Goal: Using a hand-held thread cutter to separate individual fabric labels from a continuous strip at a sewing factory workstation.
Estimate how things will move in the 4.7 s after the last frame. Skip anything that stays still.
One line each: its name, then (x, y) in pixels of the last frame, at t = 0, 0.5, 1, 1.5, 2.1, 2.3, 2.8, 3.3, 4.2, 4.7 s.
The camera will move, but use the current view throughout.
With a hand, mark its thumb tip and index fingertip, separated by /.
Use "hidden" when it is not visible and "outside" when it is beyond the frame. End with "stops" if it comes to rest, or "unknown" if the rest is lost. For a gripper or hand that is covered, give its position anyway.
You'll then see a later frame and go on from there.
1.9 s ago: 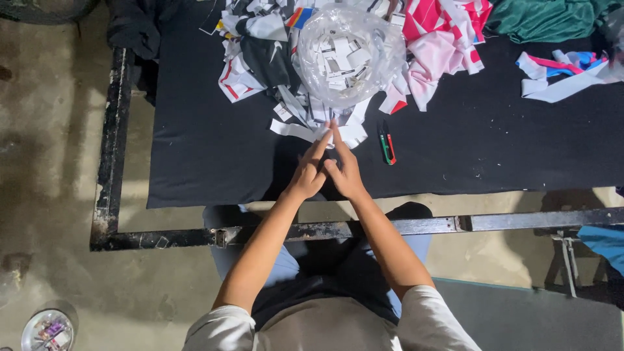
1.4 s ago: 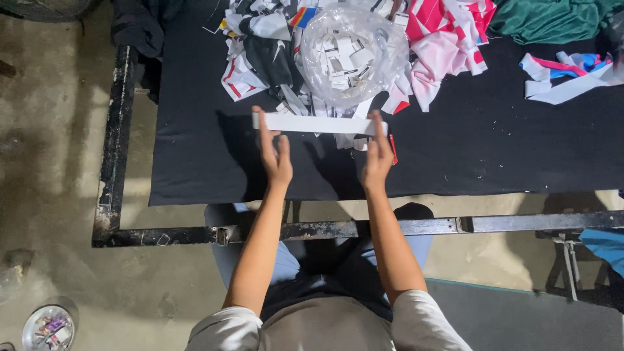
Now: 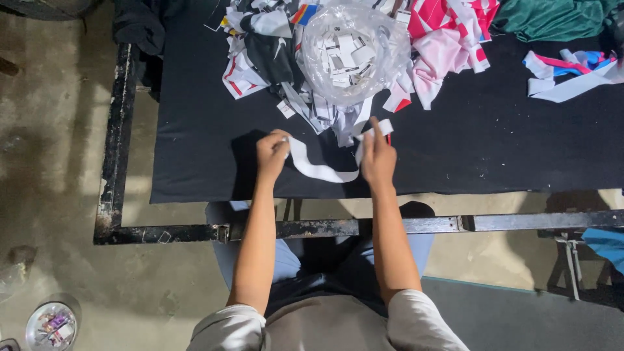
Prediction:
white printed label strip: (327, 174) (342, 142) (324, 163) (318, 142) (314, 161) (333, 149) (333, 153) (323, 141) (320, 144) (332, 134)
left hand: (289, 141)/(291, 147) (323, 158)/(316, 163) (329, 150)/(316, 160) (287, 130)/(289, 141) (301, 132)/(278, 109) (336, 159)/(334, 152) (311, 140)/(308, 151) (261, 124)/(269, 124) (317, 145)/(318, 127) (305, 139)/(300, 121)
right hand: (368, 136)/(372, 120) (319, 156)/(326, 130) (311, 170)/(319, 137) (337, 156)/(333, 134) (330, 156)/(327, 165) (325, 159)/(330, 170) (359, 139)/(356, 139) (384, 130)/(381, 128) (316, 162)/(318, 139) (349, 141)/(362, 112)

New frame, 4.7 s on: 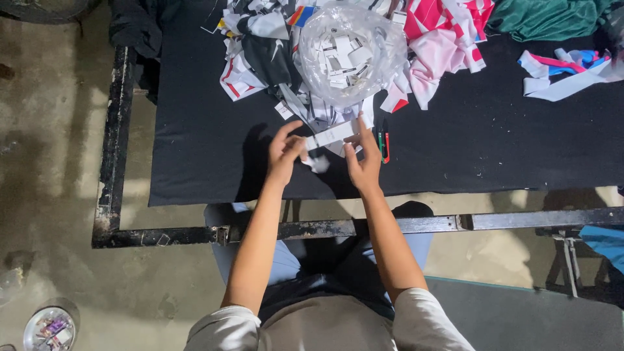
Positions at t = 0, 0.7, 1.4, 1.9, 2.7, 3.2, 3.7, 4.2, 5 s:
white printed label strip: (331, 136) (326, 125) (338, 133) (329, 124) (339, 129) (324, 155) (334, 157) (326, 150) (320, 142)
red and green thread cutter: (385, 143) (385, 143) (385, 143) (385, 143) (385, 143) (389, 141) (392, 139) (340, 148) (360, 138)
left hand: (303, 141)/(299, 123) (264, 129)/(258, 119) (337, 160)/(329, 124) (305, 139)/(296, 109) (256, 129)/(242, 116) (284, 134)/(263, 113) (310, 140)/(278, 110) (314, 144)/(301, 123) (282, 132)/(279, 132)
right hand: (347, 142)/(361, 113) (362, 138)/(385, 117) (334, 151)/(354, 118) (349, 144)/(359, 119) (413, 132)/(440, 124) (379, 134)/(379, 124) (393, 138)/(396, 138) (321, 155)/(340, 126) (343, 144)/(352, 134)

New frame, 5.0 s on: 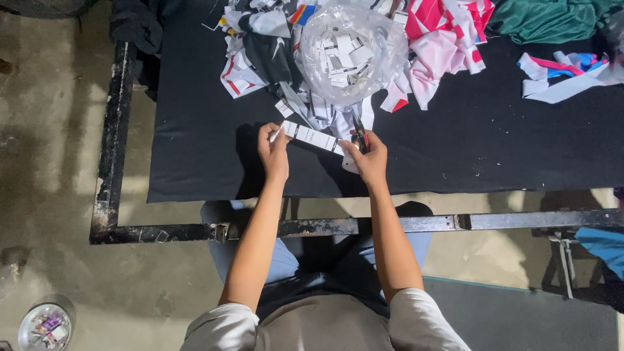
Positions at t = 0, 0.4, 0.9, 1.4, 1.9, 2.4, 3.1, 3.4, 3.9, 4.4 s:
white printed label strip: (320, 140) (322, 140) (323, 140) (324, 136) (330, 129) (332, 121) (321, 136) (336, 125) (345, 123) (351, 131)
red and green thread cutter: (360, 136) (364, 137) (369, 139) (370, 139) (381, 136) (373, 146) (328, 148) (383, 137) (393, 140) (332, 155)
left hand: (282, 130)/(278, 130) (286, 132)/(278, 127) (293, 133)/(283, 124) (286, 129)/(280, 126) (285, 128)/(287, 128) (286, 128)/(288, 127) (309, 138)/(309, 137) (292, 131)/(293, 132) (273, 126)/(277, 131) (302, 131)/(302, 131)
right hand: (342, 143)/(352, 132) (350, 138)/(356, 135) (355, 137)/(359, 136) (339, 147)/(362, 125) (359, 135)/(373, 125) (365, 135)/(366, 131) (321, 150)/(322, 129) (366, 130)/(371, 136) (386, 137)/(398, 123) (328, 151)/(333, 124)

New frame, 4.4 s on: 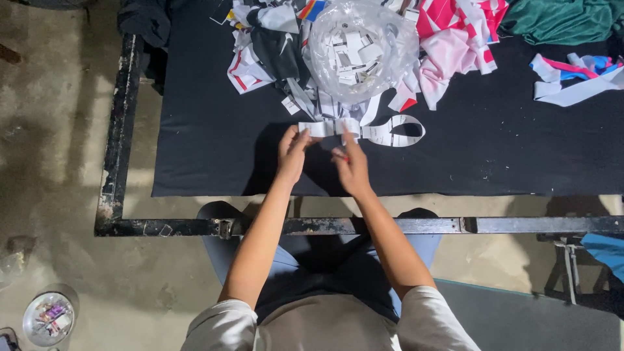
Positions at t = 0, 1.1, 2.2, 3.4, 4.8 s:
red and green thread cutter: (340, 154) (367, 130) (338, 148) (334, 150) (334, 151)
left hand: (309, 128)/(309, 128) (324, 146)/(327, 130) (326, 143)/(322, 123) (327, 153)/(332, 136) (327, 155)/(333, 138)
right hand: (335, 150)/(341, 122) (367, 134)/(364, 126) (344, 142)/(341, 151) (337, 147)/(339, 167) (337, 150)/(340, 168)

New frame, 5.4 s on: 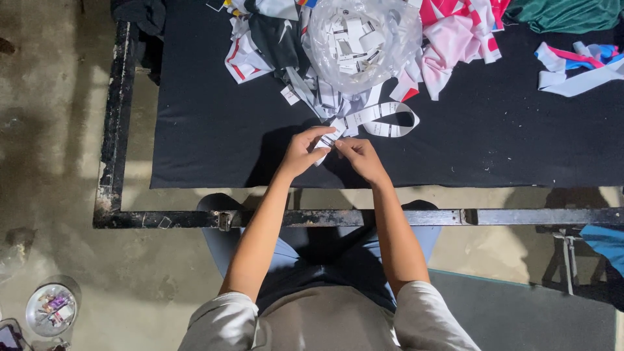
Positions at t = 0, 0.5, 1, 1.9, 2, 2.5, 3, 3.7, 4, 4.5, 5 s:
red and green thread cutter: (332, 143) (336, 138) (348, 134) (344, 136) (347, 135) (339, 137) (335, 135) (336, 137) (344, 136) (334, 137) (340, 136)
left hand: (329, 149)/(335, 130) (327, 142)/(324, 119) (336, 145)/(333, 130) (328, 134)/(324, 132) (327, 134)/(324, 132) (328, 137)/(324, 135) stops
right hand: (336, 141)/(337, 158) (344, 131)/(341, 147) (336, 139)/(342, 149) (351, 128)/(340, 137) (351, 130)/(344, 136) (344, 135)/(343, 136) (341, 137)/(341, 136) (342, 135)/(341, 138) (351, 130)/(345, 135) (341, 136)/(340, 138) (344, 134)/(342, 138)

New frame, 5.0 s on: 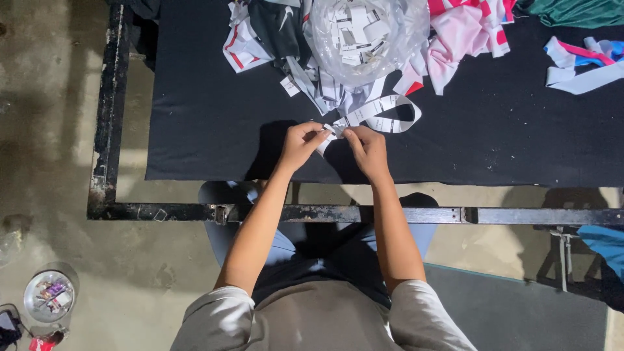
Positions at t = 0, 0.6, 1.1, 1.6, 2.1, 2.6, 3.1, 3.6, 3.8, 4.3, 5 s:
red and green thread cutter: (340, 132) (337, 133) (334, 132) (336, 133) (334, 132) (338, 134) (346, 128) (334, 131) (334, 131) (344, 131) (365, 120)

